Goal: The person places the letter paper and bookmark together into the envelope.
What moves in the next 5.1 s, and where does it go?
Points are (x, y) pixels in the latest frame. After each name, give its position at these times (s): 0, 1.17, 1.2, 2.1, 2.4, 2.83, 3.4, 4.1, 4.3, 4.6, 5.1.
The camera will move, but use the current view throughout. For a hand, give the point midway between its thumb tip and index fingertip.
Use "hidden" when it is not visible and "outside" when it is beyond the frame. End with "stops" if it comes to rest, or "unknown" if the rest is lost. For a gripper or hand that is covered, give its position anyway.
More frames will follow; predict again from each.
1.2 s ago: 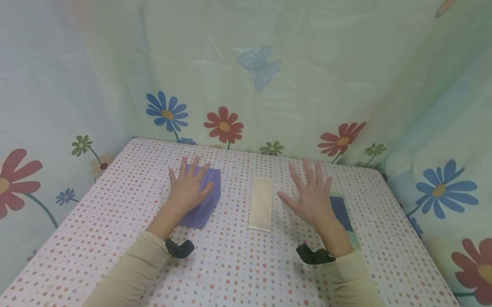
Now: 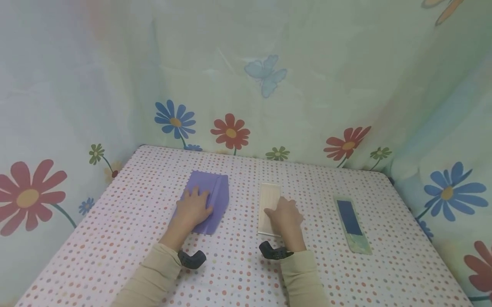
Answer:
folded cream letter paper: (269, 208) (260, 205) (258, 204) (238, 194) (235, 195) (225, 202) (221, 204) stops
right hand: (284, 206) (279, 199) (278, 198) (258, 192) (255, 192) (247, 193) (241, 198) (237, 204) (235, 203) (229, 208) (227, 211)

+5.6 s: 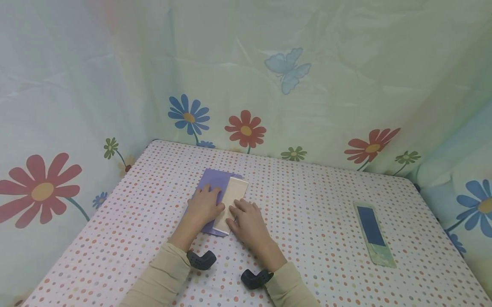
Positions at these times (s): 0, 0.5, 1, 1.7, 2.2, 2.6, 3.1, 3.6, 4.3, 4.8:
right hand: (239, 214) (236, 213) (239, 218) (239, 225) (238, 224) (243, 204) (241, 195) (239, 191) (238, 197) (234, 206)

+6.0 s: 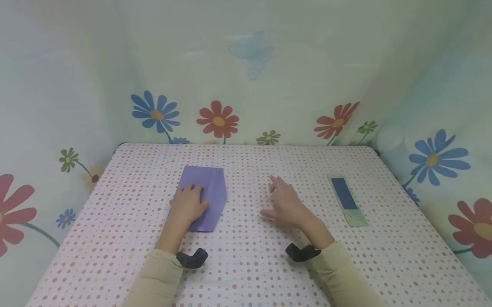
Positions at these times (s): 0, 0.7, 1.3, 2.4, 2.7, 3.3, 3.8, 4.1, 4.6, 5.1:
green and blue bookmark: (347, 199) (350, 199) (350, 201) (357, 208) (357, 209) (346, 212) (322, 199) (296, 190) (254, 190) (237, 191)

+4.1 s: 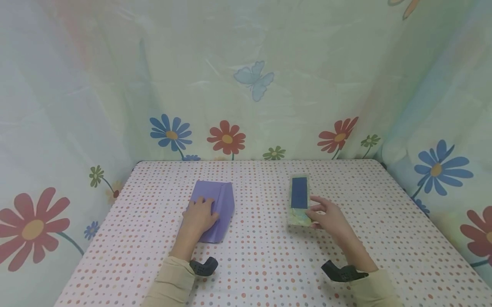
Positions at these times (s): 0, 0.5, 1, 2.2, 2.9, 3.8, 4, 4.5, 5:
green and blue bookmark: (300, 200) (260, 200) (243, 201) (226, 207) stops
right hand: (319, 204) (279, 203) (261, 204) (244, 210) (240, 214) (237, 218) (235, 220) stops

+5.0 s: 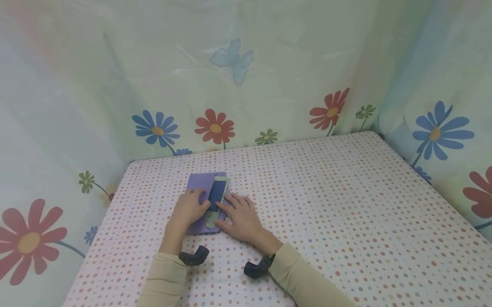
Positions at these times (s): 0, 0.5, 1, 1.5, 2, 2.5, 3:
right hand: (227, 212) (232, 200) (229, 194) (224, 198) (230, 197) (233, 183) (234, 176)

